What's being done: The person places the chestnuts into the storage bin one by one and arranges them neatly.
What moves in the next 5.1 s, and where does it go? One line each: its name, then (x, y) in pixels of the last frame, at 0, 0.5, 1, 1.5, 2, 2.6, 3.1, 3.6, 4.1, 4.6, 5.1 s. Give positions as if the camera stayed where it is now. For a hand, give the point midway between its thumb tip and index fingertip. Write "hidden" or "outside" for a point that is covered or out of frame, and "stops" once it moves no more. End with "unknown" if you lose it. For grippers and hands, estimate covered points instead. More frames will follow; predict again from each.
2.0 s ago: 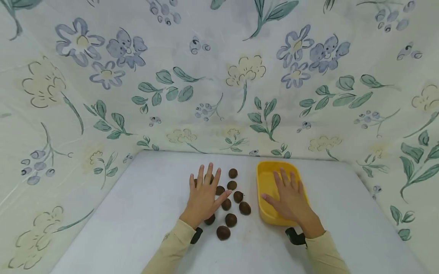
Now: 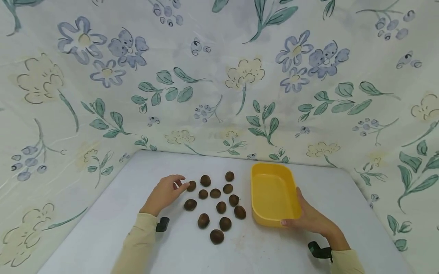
brown chestnut: (190, 205) (190, 205) (190, 205) (191, 203) (193, 202) (197, 191) (205, 187) (220, 185) (244, 186) (261, 192) (266, 201)
left hand: (177, 181) (179, 189) (181, 197) (182, 204) (182, 202) (187, 192) (194, 189) (209, 185) (231, 186) (248, 192) (253, 200)

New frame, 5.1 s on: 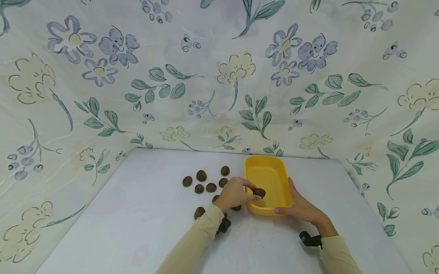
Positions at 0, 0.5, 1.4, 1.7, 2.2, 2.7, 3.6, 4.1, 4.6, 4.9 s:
brown chestnut: (259, 193) (261, 198) (260, 202) stops
left hand: (247, 193) (249, 197) (247, 202) (247, 202) (248, 197) (226, 178) (172, 176) (172, 176) (175, 179) (176, 181)

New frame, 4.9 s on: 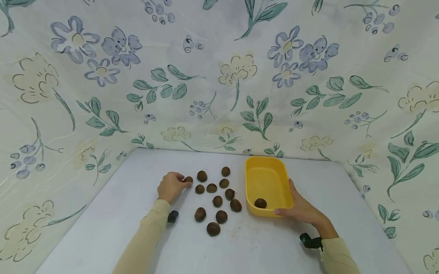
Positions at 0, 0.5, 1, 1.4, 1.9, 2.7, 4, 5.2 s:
brown chestnut: (188, 181) (187, 181) (187, 181) (188, 179) (198, 176) (221, 178) (254, 186) (259, 194)
left hand: (177, 181) (177, 181) (177, 181) (176, 179) (187, 176) (210, 179) (241, 185) (246, 194)

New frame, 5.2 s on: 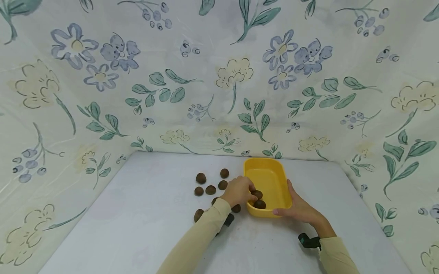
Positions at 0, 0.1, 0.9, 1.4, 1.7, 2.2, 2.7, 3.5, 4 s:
left hand: (245, 194) (245, 195) (244, 199) (246, 196) (244, 186) (220, 176) (200, 182) (188, 206) (189, 213)

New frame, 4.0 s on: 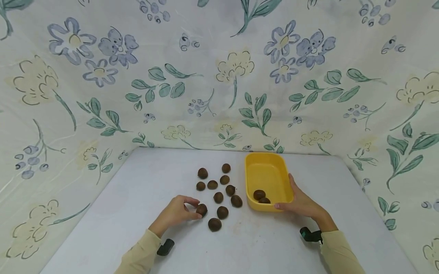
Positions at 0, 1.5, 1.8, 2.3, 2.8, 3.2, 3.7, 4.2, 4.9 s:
brown chestnut: (202, 210) (209, 196) (216, 191) (230, 186) (246, 184) (256, 184) (265, 185) (272, 189) (278, 197)
left hand: (190, 208) (198, 196) (206, 191) (219, 186) (235, 184) (245, 183) (253, 184) (260, 188) (266, 198)

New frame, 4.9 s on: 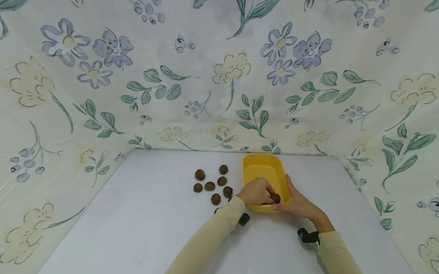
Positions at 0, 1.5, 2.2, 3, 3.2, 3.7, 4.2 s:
left hand: (263, 199) (241, 180) (199, 170) (186, 177) (186, 181) (188, 187) (188, 187)

